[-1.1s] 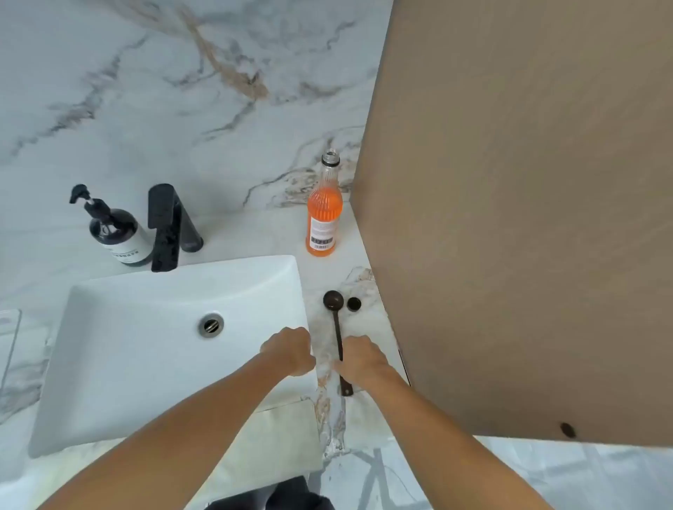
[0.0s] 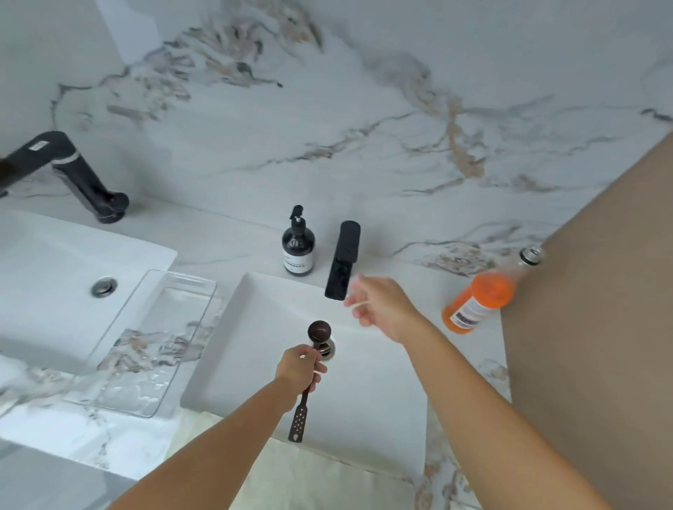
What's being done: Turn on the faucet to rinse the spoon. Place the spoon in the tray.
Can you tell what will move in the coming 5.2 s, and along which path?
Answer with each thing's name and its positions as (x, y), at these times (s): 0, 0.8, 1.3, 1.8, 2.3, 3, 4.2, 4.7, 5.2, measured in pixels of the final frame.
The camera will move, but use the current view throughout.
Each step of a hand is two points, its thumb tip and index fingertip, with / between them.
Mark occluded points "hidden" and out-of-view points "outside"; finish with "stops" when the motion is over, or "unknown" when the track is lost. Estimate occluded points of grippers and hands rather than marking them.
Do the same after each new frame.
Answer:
dark brown long-handled spoon: (309, 379) (311, 359) (304, 351) (305, 349) (326, 337) (323, 328) (322, 350) (304, 375) (340, 312)
left hand: (310, 356)/(319, 363) (315, 336)/(324, 343) (313, 328)/(320, 338) (321, 310)/(319, 333) (330, 303)/(328, 333) (329, 310)/(324, 336) (322, 340)/(326, 362) (329, 346)/(321, 360) (335, 327)/(348, 326)
right hand: (356, 278)/(350, 293) (369, 270)/(360, 275) (328, 320)/(326, 318) (329, 317)/(324, 314) (330, 311)/(335, 310) (333, 317)/(327, 312) (333, 340)/(335, 349) (333, 362)/(320, 326) (350, 305)/(342, 261)

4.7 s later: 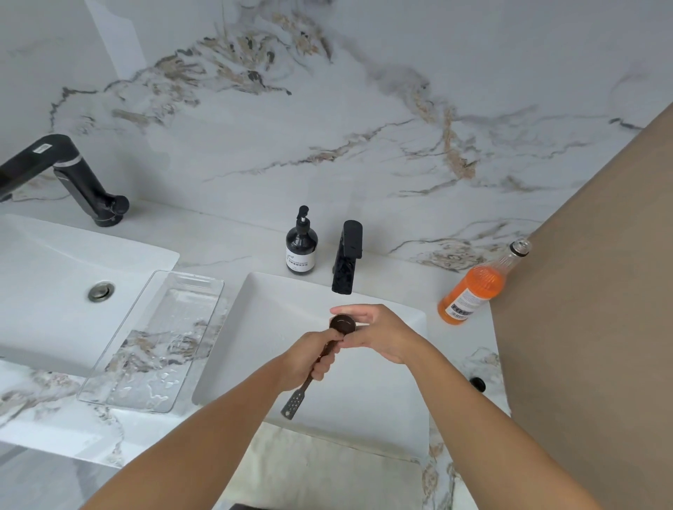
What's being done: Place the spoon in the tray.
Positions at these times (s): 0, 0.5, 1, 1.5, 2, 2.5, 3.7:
dark brown long-handled spoon: (317, 365) (352, 303) (352, 284) (365, 280) (367, 302) (366, 315) (174, 335)
left hand: (339, 337)/(333, 350) (348, 317)/(359, 316) (346, 298)/(358, 298) (351, 319)/(361, 315) (359, 343)/(358, 349) (359, 347)/(363, 342) (158, 375)/(164, 366)
right hand: (345, 351)/(331, 318) (365, 294)/(357, 253) (362, 284)/(356, 245) (370, 273)/(366, 270) (371, 297)/(366, 294) (370, 313)/(367, 310) (181, 318)/(191, 311)

